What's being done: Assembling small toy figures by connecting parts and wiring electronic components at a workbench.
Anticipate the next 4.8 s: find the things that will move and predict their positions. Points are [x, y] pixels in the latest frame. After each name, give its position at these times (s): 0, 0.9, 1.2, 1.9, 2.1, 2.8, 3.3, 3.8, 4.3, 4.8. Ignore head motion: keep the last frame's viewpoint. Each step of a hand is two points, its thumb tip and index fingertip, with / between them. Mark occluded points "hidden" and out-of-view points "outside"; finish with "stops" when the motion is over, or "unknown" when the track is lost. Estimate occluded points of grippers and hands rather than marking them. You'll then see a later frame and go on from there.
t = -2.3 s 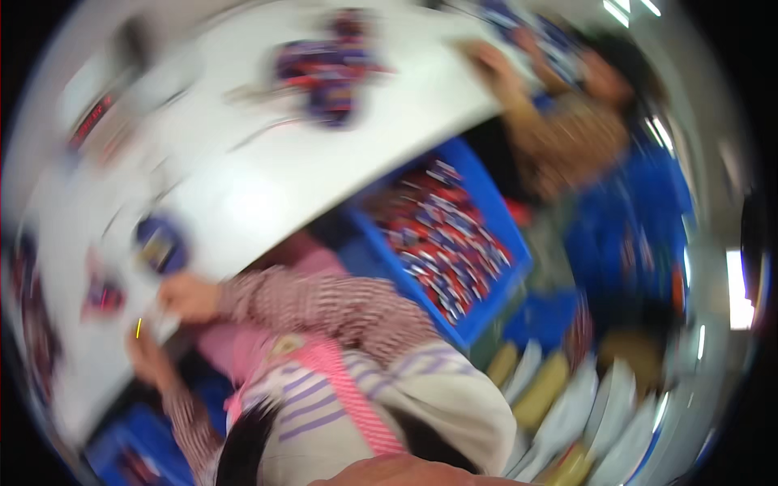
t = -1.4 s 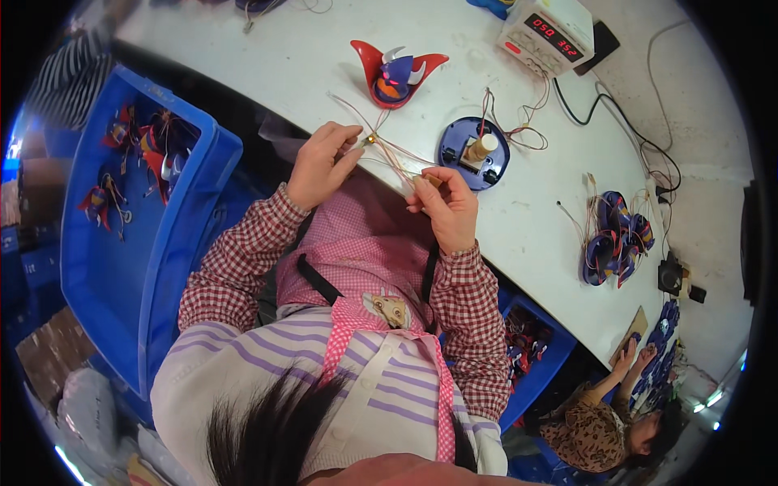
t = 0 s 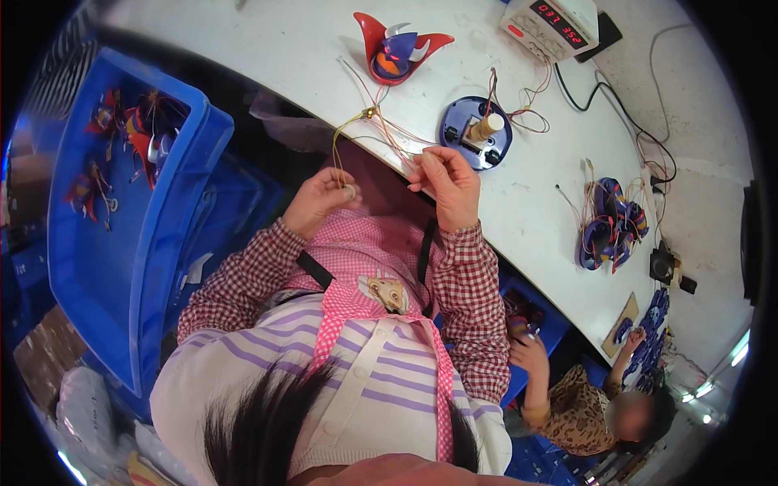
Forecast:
purple horned toy head with red collar: [396, 52] [396, 52] [396, 52] [396, 52] [396, 52] [396, 52] [396, 52] [396, 52] [402, 49] [448, 65]
small circuit boards with wires: [374, 131] [371, 140] [371, 139] [370, 135] [371, 136] [354, 108] [358, 110] [358, 110] [348, 125] [445, 165]
wired test probe with wooden handle: [484, 129] [484, 129] [484, 129] [484, 129] [484, 129] [485, 125] [496, 128] [560, 153] [559, 167] [559, 167]
left hand: [351, 190]/[351, 180] [381, 183]/[388, 180] [390, 182]/[393, 183] [390, 180]/[392, 179] [391, 181]/[393, 180] [401, 134]/[396, 124] [476, 169]/[477, 95] [425, 113]/[391, 38] [401, 67]/[384, 27] [448, 74]/[447, 46]
right hand: [428, 157]/[423, 151] [416, 162]/[401, 164] [408, 165]/[399, 164] [402, 179]/[405, 167] [404, 178]/[405, 168] [472, 122]/[489, 115] [475, 126]/[492, 123] [559, 139]/[563, 145] [353, 121]/[347, 105] [489, 121]/[494, 121]

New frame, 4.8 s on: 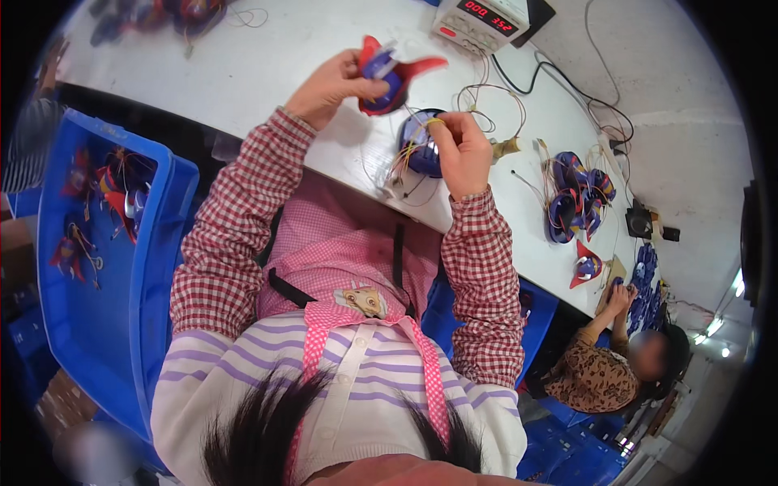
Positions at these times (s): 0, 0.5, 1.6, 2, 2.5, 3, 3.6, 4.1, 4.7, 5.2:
purple horned toy head with red collar: [384, 80] [444, 133] [83, 237] stops
small circuit boards with wires: [399, 174] [410, 181] [113, 259] hidden hidden hidden hidden [112, 266] stops
purple horned toy head with red collar: hidden hidden [564, 203] [564, 203] [565, 204] [572, 219] [537, 158] [326, 75] [327, 76] [330, 80]
round blue toy base: hidden hidden [559, 226] [559, 226] [542, 222] [541, 241] [549, 260] [457, 185] [445, 177] [445, 178]
small circuit boards with wires: hidden hidden [540, 154] [540, 154] [540, 154] [554, 172] [540, 221] [360, 133] stops
left hand: [384, 89]/[381, 62] [440, 167]/[426, 112] [95, 231]/[82, 221] [63, 214]/[61, 198] [571, 226]/[547, 198] [575, 231]/[566, 217] [509, 192]/[547, 96] [337, 92]/[320, 71] [308, 86]/[297, 75] [429, 161]/[419, 141]
right hand: [432, 125]/[436, 123] [458, 132]/[471, 126] [351, 202]/[354, 188] [494, 219]/[497, 209] [562, 226]/[558, 227] [552, 250]/[549, 243] [551, 273]/[553, 261] [467, 215]/[466, 212] [477, 198]/[481, 207] [505, 141]/[505, 138]

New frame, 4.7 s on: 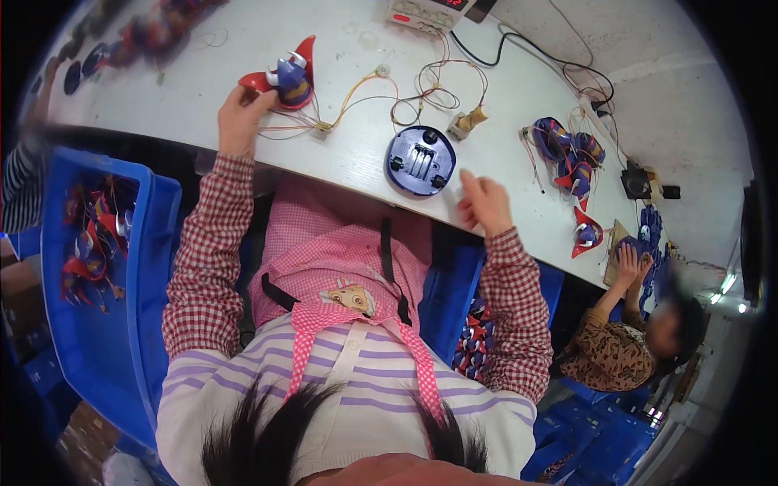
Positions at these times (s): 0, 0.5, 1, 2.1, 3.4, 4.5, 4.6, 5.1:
wired test probe with wooden handle: [468, 122] [483, 117] [439, 160] [419, 161] stops
round blue toy base: [421, 160] [420, 161] [421, 163] [403, 156] stops
left hand: [272, 93]/[261, 84] [399, 146]/[387, 128] [402, 147]/[398, 134] [263, 140]/[258, 128] [271, 158]/[264, 147] [296, 187]/[299, 169] [292, 186]/[295, 168] [300, 187]/[298, 172]
right hand: [456, 177]/[463, 186] [472, 112]/[474, 111] [432, 165]/[443, 152] [467, 131]/[475, 117] [336, 132]/[337, 126] [320, 156]/[328, 140] [332, 143]/[338, 121] [335, 142]/[337, 138]

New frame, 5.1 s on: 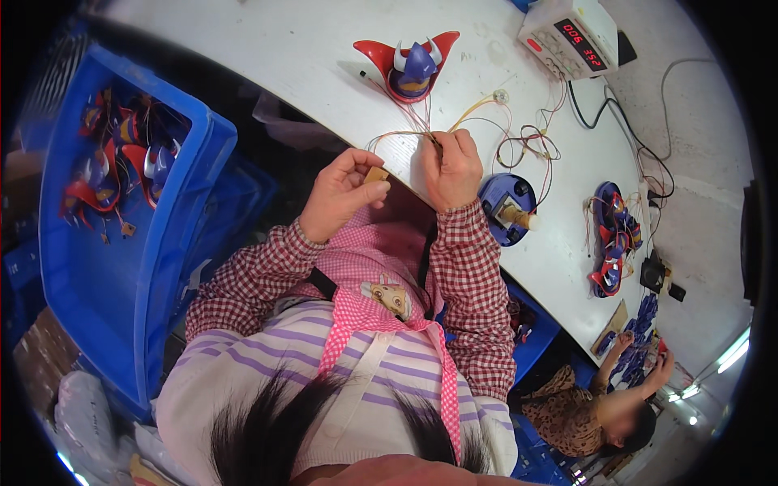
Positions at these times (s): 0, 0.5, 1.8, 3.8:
left hand: [382, 184]/[382, 164] [380, 184]/[376, 165] [365, 173]/[375, 157] [396, 169]/[405, 157]
right hand: [429, 145]/[433, 142] [423, 142]/[430, 134] [483, 118]/[492, 113] [409, 186]/[415, 176]

